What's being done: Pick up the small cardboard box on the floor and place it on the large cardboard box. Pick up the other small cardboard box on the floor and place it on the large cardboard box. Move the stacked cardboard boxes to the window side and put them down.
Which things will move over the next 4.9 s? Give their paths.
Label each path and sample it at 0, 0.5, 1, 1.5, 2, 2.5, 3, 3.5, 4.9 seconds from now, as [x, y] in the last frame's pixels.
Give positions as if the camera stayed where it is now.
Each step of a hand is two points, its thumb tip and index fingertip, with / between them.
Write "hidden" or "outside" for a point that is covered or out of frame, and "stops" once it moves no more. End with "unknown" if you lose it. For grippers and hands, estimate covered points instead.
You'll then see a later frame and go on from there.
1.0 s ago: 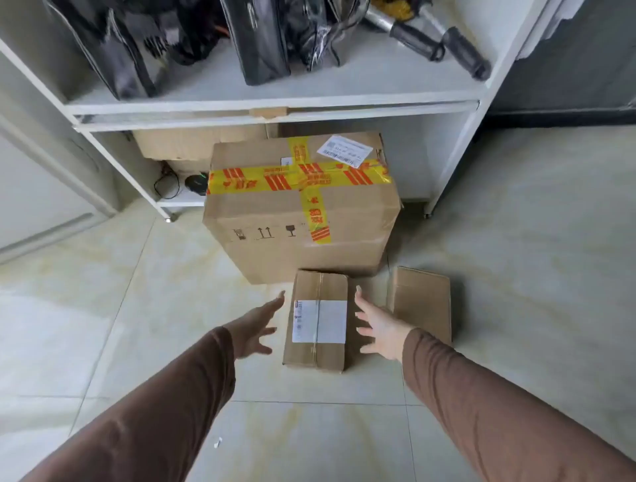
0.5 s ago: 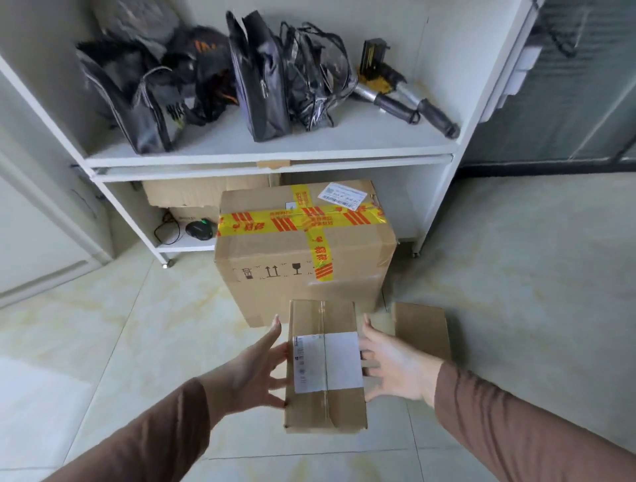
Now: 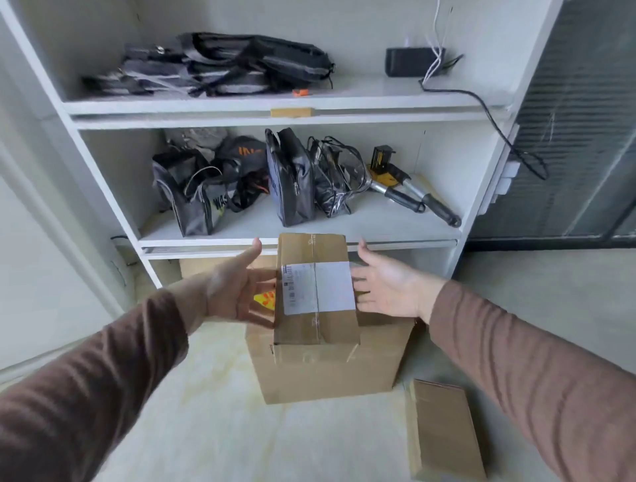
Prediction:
small cardboard box with white label: [315, 296] [297, 285] [296, 286] [296, 286] [296, 286] [296, 286] [296, 286] [296, 286] outside
small cardboard box with blue tape: [444, 432] [444, 432] [444, 432] [448, 430] [417, 295] [367, 279] [359, 281] [359, 281] outside
large cardboard box with yellow tape: [330, 353] [330, 353] [330, 353] [330, 353] [330, 353] [330, 353] [330, 353] [338, 349] outside
left hand: [262, 239]/[297, 283] [254, 232]/[276, 269] [401, 309]/[416, 320] [418, 384]/[423, 412] [381, 247]/[392, 282] [313, 212]/[339, 250] [227, 259]/[239, 282] [230, 269]/[263, 306] [562, 170]/[564, 207]
right hand: [356, 237]/[336, 273] [332, 225]/[319, 266] [478, 316]/[454, 325] [483, 392]/[458, 422] [463, 259]/[430, 287] [396, 228]/[389, 261] [408, 245]/[406, 269] [409, 259]/[391, 299] outside

